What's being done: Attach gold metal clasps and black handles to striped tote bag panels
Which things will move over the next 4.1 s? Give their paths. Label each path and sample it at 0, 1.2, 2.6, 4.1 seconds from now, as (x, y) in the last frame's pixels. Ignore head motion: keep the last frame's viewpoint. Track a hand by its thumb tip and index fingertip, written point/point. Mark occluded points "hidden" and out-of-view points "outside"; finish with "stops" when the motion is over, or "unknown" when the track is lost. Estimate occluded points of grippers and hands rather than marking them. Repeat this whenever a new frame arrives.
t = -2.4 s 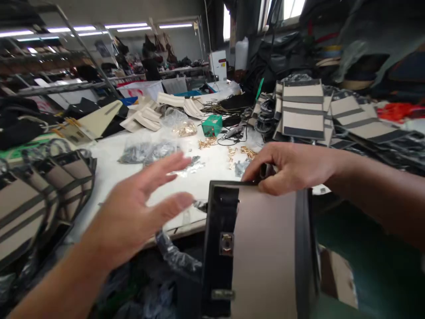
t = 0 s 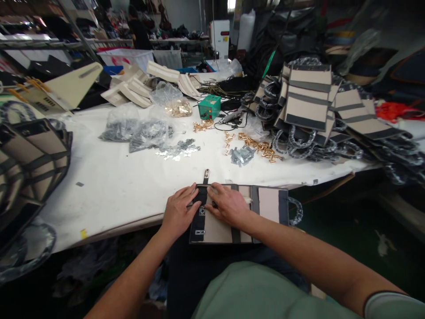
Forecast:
striped tote bag panel: (239, 215) (237, 215) (236, 224) (236, 213)
left hand: (199, 201)/(201, 190) (199, 200)/(200, 188) (200, 196)/(200, 188) (201, 191)/(198, 190)
right hand: (206, 206)/(207, 189) (241, 159)/(244, 159) (207, 190)/(205, 189) (213, 166)/(217, 178)

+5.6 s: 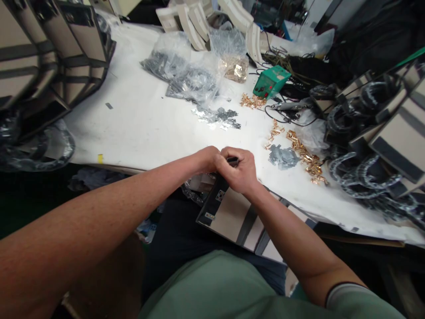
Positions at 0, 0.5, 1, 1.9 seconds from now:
striped tote bag panel: (252, 223) (254, 222) (254, 222) (271, 256)
black-handled metal hand tool: (232, 161) (243, 170) (259, 161) (415, 188)
small rectangular metal backing plate: hidden hidden (230, 175) (329, 123)
right hand: (218, 156)/(226, 170) (237, 161)/(241, 178) (244, 152)/(246, 169) (368, 203)/(314, 179)

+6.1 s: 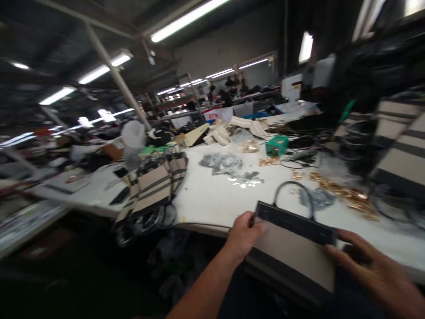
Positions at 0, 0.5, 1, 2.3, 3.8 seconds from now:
striped tote bag panel: (292, 257) (245, 258) (242, 272) (236, 232) (234, 236)
left hand: (267, 228)/(262, 220) (243, 244)/(232, 219) (256, 229)/(257, 218) (274, 233)/(273, 216) (273, 230)/(271, 212)

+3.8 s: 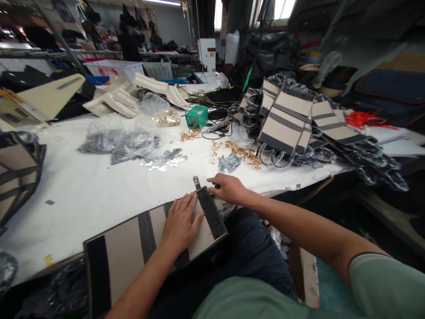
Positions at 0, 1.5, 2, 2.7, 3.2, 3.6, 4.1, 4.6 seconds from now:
black-handled metal hand tool: hidden (200, 185) (204, 185) (209, 190) (209, 188) stops
left hand: (200, 212)/(197, 194) (201, 209)/(197, 195) (198, 198)/(199, 195) stops
right hand: (209, 188)/(207, 180) (201, 195)/(199, 196) (202, 194)/(199, 194) (204, 195)/(203, 194) (209, 195)/(199, 194) (203, 195)/(202, 195) (205, 194)/(203, 194) (206, 192)/(204, 193)

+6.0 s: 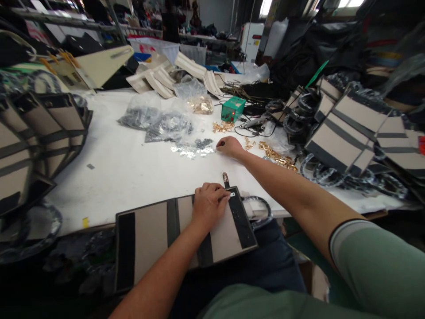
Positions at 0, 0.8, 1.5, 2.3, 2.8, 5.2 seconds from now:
black-handled metal hand tool: (221, 144) (241, 206) (241, 207) (259, 189) (249, 188) (236, 187)
left hand: (226, 198)/(230, 197) (229, 198)/(231, 197) (229, 198)/(230, 197) (229, 197)/(231, 196) (228, 197)/(230, 194) (225, 196)/(216, 196)
right hand: (218, 150)/(217, 149) (239, 213)/(235, 213) (239, 213)/(236, 212) (257, 164)/(256, 177) (250, 168)/(250, 182) (225, 179)/(233, 190)

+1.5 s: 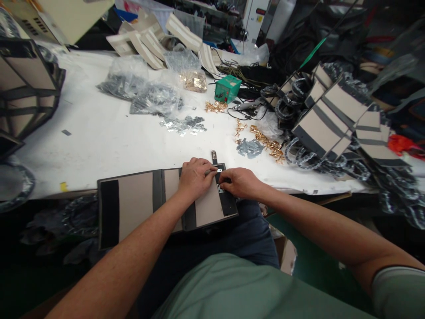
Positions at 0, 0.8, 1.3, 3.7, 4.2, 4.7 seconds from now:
black-handled metal hand tool: (226, 180) (242, 157) (234, 158) (220, 156) (229, 150) (223, 154)
left hand: (215, 172)/(216, 171) (215, 171)/(217, 171) (214, 171)/(216, 169) (211, 170)/(203, 170) (211, 170)/(203, 171) unknown
right hand: (223, 185)/(220, 185) (243, 132)/(241, 148) (236, 139)/(235, 154) (210, 147)/(217, 159) (220, 145)/(225, 157) (211, 153)/(217, 162)

